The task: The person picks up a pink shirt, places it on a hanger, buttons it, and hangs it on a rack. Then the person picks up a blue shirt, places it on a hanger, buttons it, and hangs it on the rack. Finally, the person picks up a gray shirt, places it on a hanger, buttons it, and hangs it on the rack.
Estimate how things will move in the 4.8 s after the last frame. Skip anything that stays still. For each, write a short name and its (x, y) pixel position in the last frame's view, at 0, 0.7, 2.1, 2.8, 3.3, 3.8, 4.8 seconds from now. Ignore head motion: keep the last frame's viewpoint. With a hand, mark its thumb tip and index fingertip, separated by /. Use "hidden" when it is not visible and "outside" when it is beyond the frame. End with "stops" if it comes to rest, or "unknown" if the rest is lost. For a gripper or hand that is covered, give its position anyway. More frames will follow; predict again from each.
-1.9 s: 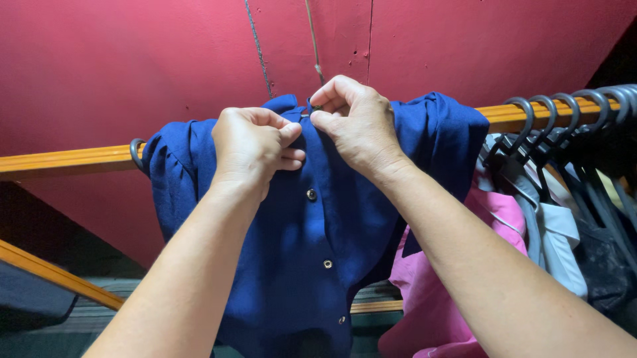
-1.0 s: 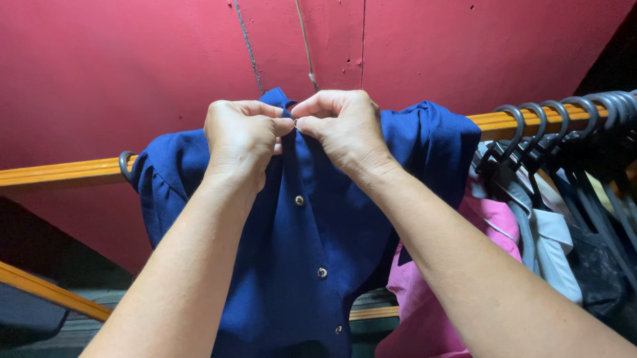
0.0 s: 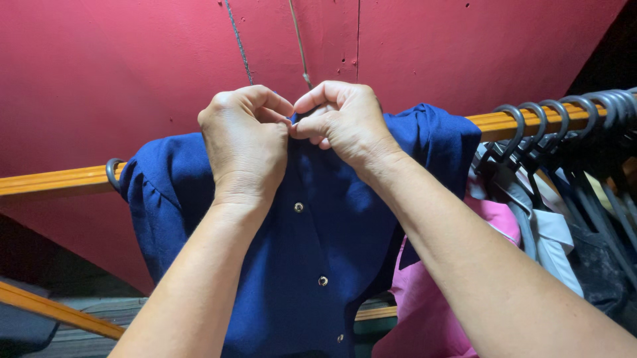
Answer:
navy blue button-up shirt: (299, 221) (302, 221) (302, 222) (307, 227) (308, 226) (307, 212) outside
black plastic hanger: hidden hidden hidden hidden hidden (278, 34) (251, 285)
left hand: (275, 121)/(288, 107) (292, 127)/(284, 112) (280, 128)/(283, 130) (284, 130)/(284, 137) (281, 141)/(282, 145) (280, 148)/(284, 143) outside/(168, 347)
right hand: (296, 127)/(297, 109) (298, 122)/(302, 110) (293, 126)/(297, 104) (296, 126)/(305, 116) (363, 102)/(386, 113) (385, 78)/(400, 81) (413, 295)/(422, 293)

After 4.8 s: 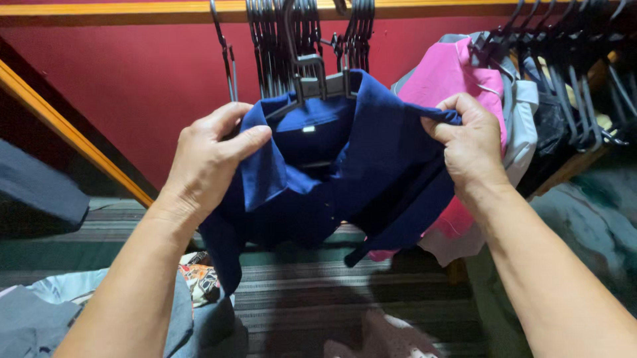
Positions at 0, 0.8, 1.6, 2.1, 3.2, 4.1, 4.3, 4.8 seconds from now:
navy blue button-up shirt: (328, 189) (320, 229) (336, 259) (337, 270) (398, 243) (436, 129) (438, 110) (436, 111)
black plastic hanger: (320, 87) (303, 118) (401, 172) (392, 180) (447, 161) (452, 39) (450, 33) (439, 41)
left hand: (263, 137)/(266, 117) (250, 162)/(251, 145) (304, 278)/(307, 255) (280, 306)/(274, 300) (406, 296)/(407, 288) (467, 150)/(443, 152) (465, 137)/(443, 135) (453, 139)/(439, 123)
right hand: (423, 126)/(431, 118) (465, 182)/(475, 164) (367, 190)/(368, 191) (355, 197)/(361, 199) (436, 197)/(428, 188) (443, 53)/(438, 64) (441, 46)/(441, 52) (428, 63)/(425, 65)

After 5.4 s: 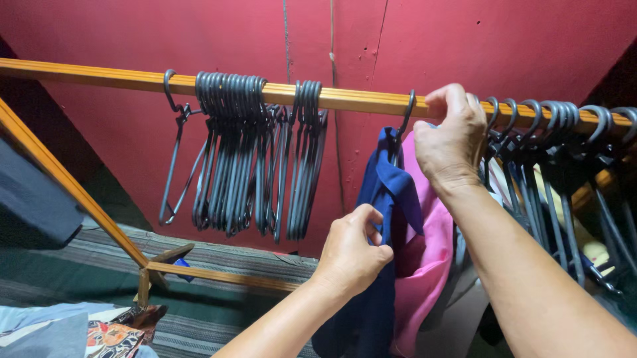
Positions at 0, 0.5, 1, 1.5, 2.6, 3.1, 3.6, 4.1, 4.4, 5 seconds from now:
navy blue button-up shirt: (383, 209) (383, 209) (389, 206) (378, 227) (360, 262) stops
black plastic hanger: (397, 139) (397, 139) (408, 136) (415, 126) hidden hidden hidden hidden hidden hidden
gray collared shirt: (45, 340) (45, 340) (45, 340) (45, 340) outside outside outside outside outside outside
left hand: (382, 247)/(378, 225) (381, 251)/(377, 228) (386, 251)/(385, 223) (356, 251)/(361, 242) outside outside outside outside outside (13, 327)/(23, 311)
right hand: (419, 124)/(429, 105) (400, 142)/(426, 91) (412, 106)/(425, 99) (401, 125)/(425, 93) (121, 338)/(123, 337) (81, 355)/(85, 353) outside outside outside (106, 317)/(130, 323)

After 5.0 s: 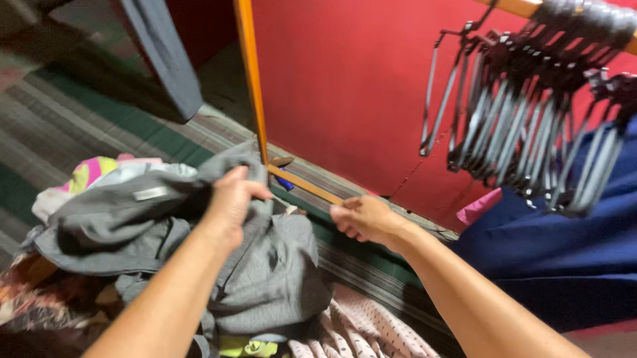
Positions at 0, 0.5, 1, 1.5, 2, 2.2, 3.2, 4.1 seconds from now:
gray collared shirt: (204, 244) (447, 235) hidden hidden outside outside outside outside
left hand: (267, 191)/(260, 179) (444, 239)/(440, 225) (507, 205)/(518, 159) (549, 228)/(549, 215) (566, 231)/(564, 244) (594, 276)/(558, 268) (627, 288)/(604, 264) (444, 253)/(453, 255)
right hand: (330, 211)/(334, 222) (427, 183)/(418, 186) (566, 199)/(549, 193) outside outside/(631, 240) (614, 269)/(595, 253) (604, 267)/(587, 253) (636, 244)/(630, 228)

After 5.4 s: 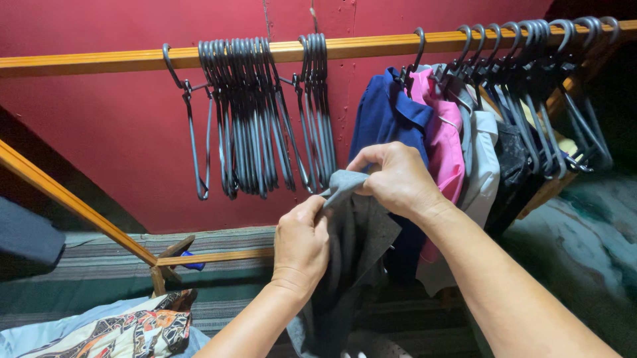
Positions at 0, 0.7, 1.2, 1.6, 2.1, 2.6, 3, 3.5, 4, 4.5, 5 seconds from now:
gray collared shirt: (343, 254) (307, 269) (300, 265) (295, 267) (288, 278) (280, 299) (274, 313) (299, 346) outside (315, 340) (358, 347)
black plastic hanger: hidden hidden (336, 116) (337, 118) (362, 128) (389, 186) (396, 260) (428, 321) (406, 330) (375, 311) (418, 327)
left hand: (327, 209)/(326, 206) (321, 197)/(314, 191) (306, 204)/(299, 200) (301, 207)/(295, 207) (301, 220)/(296, 214) (289, 239)/(283, 237) (266, 245)/(258, 244) (262, 272)/(254, 273) (287, 284)/(279, 279) (304, 255)/(303, 257) (400, 282)/(403, 273)
right hand: (355, 187)/(350, 175) (354, 200)/(357, 197) (336, 162)/(340, 158) (337, 161)/(339, 153) (361, 182)/(365, 173) (390, 242)/(391, 235) (440, 293)/(432, 289) (524, 313)/(522, 331) (497, 313)/(504, 329) (435, 308)/(441, 323) outside/(400, 357)

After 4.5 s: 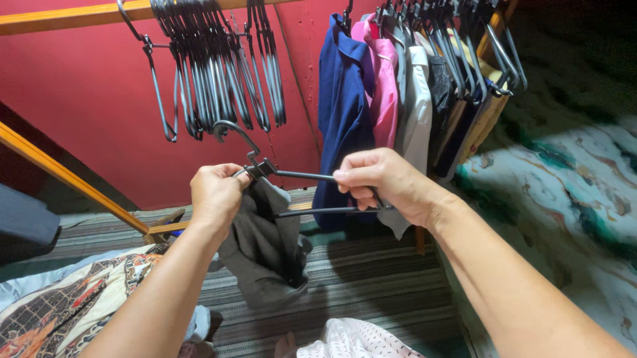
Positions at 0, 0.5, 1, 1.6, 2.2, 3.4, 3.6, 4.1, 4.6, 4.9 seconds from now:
gray collared shirt: (264, 244) (287, 226) (308, 210) (293, 207) (279, 215) (256, 209) (250, 200) (231, 188) (218, 146) (235, 110)
black plastic hanger: (289, 184) (330, 202) (307, 200) (298, 167) (291, 159) (271, 137) (267, 130) (237, 111) (196, 42) outside
left hand: (250, 173)/(250, 177) (316, 171)/(322, 168) (275, 207)/(281, 194) (235, 219)/(237, 196) (216, 215)/(221, 201) (230, 184)/(225, 177) (213, 170)/(208, 162) (175, 156)/(178, 145) (128, 73)/(130, 59) (102, 72)/(106, 72)
right hand: (335, 178)/(342, 191) (327, 251)/(317, 227) (291, 226)/(299, 213) (281, 182)/(291, 174) (271, 160)/(275, 160) (250, 156)/(244, 160) (242, 147)/(240, 154) (303, 110)/(308, 87) (316, 76)/(317, 84) (358, 18)/(349, 21)

